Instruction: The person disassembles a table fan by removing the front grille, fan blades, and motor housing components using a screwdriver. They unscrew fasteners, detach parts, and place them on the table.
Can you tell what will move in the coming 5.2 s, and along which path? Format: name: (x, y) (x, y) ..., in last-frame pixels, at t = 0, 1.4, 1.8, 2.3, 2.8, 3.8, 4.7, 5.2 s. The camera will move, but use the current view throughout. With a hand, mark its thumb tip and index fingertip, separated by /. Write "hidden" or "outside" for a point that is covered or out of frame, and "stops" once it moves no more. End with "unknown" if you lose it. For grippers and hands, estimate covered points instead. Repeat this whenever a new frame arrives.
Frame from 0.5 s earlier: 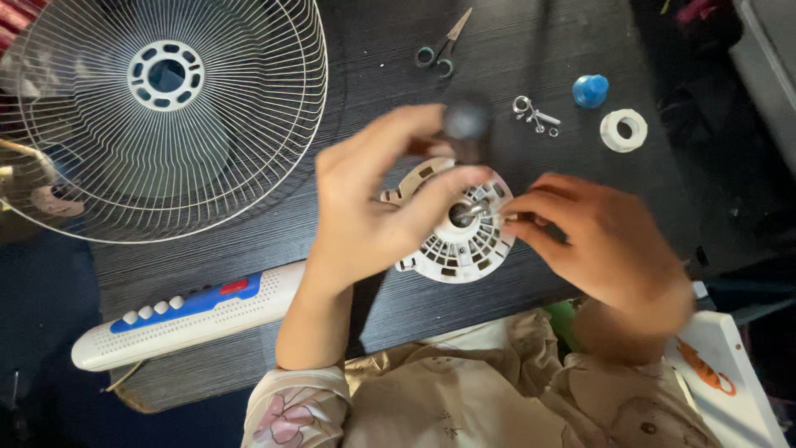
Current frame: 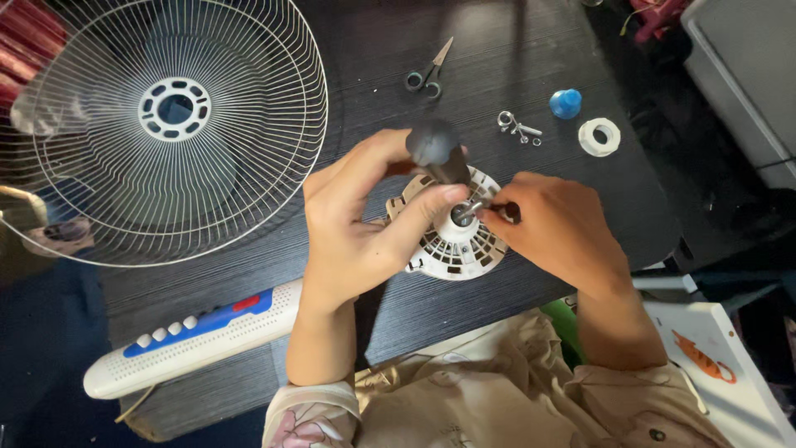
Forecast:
black-handled screwdriver: (443, 157) (448, 172) (440, 170) (447, 169) (443, 165) (526, 182) (543, 195) (561, 188)
white fan body with motor housing and control column: (455, 229) (455, 229) (455, 229) (455, 229) (455, 229) (455, 229) (479, 248) (466, 237)
left hand: (462, 188)/(439, 152) (470, 213)/(450, 184) (469, 208)/(454, 176) (472, 211)/(457, 176) (472, 206)/(457, 171) (507, 209)/(526, 163) (526, 227)/(538, 167) (485, 269)/(451, 200)
right hand: (481, 215)/(500, 211) (487, 207)/(491, 203) (480, 205)/(500, 196) (479, 207)/(495, 200) (482, 208)/(500, 208) (552, 222)/(563, 155) (549, 210)/(565, 181) (574, 208)/(566, 176)

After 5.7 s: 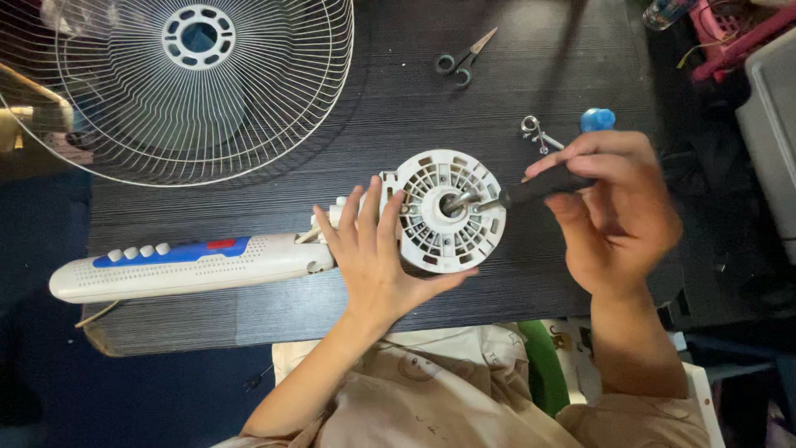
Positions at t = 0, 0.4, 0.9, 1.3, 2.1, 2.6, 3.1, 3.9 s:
black-handled screwdriver: (537, 188) (512, 228) (523, 222) (566, 223) (527, 272) (536, 240) (520, 222) (470, 169)
white fan body with motor housing and control column: (443, 212) (423, 229) (419, 228) (413, 227) (417, 218) (418, 221) (424, 234) (421, 241)
small metal screw: hidden hidden hidden (466, 243) (477, 256) (493, 247) hidden hidden
left hand: (471, 272)/(394, 195) (417, 300)/(384, 180) (422, 277)/(399, 254) (463, 270)/(442, 243) (472, 275)/(470, 254) (473, 280)/(471, 253) (402, 251)/(391, 237) (455, 208)/(471, 105)
right hand: (552, 195)/(572, 158) (543, 235)/(550, 201) (545, 233)/(576, 185) (617, 217)/(660, 179) (486, 268)/(476, 245) (507, 246)/(502, 236) (538, 149)/(539, 143) (479, 175)/(478, 143)

